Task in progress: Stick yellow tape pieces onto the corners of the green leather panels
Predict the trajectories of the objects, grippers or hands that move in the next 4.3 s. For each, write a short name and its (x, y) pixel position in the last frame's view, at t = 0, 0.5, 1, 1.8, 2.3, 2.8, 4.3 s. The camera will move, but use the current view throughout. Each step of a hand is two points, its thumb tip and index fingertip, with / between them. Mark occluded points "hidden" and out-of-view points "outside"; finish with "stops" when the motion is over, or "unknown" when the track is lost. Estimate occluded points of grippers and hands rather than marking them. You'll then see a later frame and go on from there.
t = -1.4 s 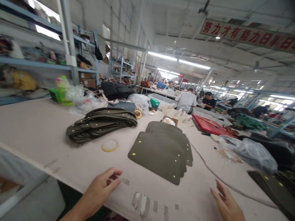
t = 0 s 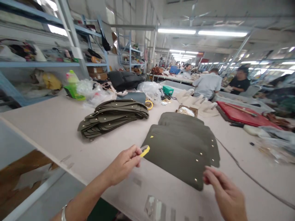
thin yellow tape roll: (143, 151) (174, 196) (177, 207) (186, 164) (175, 154) (174, 155) (183, 161)
small yellow tape piece: hidden hidden hidden hidden (202, 179) (195, 180) (197, 185)
left hand: (141, 156)/(141, 160) (176, 202)/(175, 213) (183, 218)/outside (199, 180)/(197, 189) (182, 167)/(182, 169) (183, 171)/(182, 172) (187, 171)/(196, 159)
right hand: (209, 171)/(206, 170) (188, 206)/(180, 192) (192, 220)/(185, 218) (199, 178)/(200, 185) (202, 176)/(202, 181) (197, 179)/(196, 184) (202, 182)/(197, 180)

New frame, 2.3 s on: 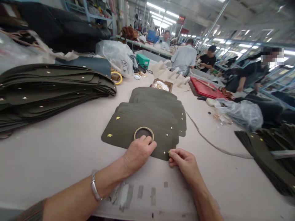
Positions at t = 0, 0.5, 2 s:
thin yellow tape roll: (144, 136) (143, 137) (147, 148)
small yellow tape piece: (169, 153) (163, 154) (163, 162)
left hand: (152, 146)/(152, 148) (152, 149)/(151, 150) (154, 153)/(164, 139)
right hand: (169, 151)/(169, 154) (165, 153)/(164, 158) (168, 158)/(164, 156)

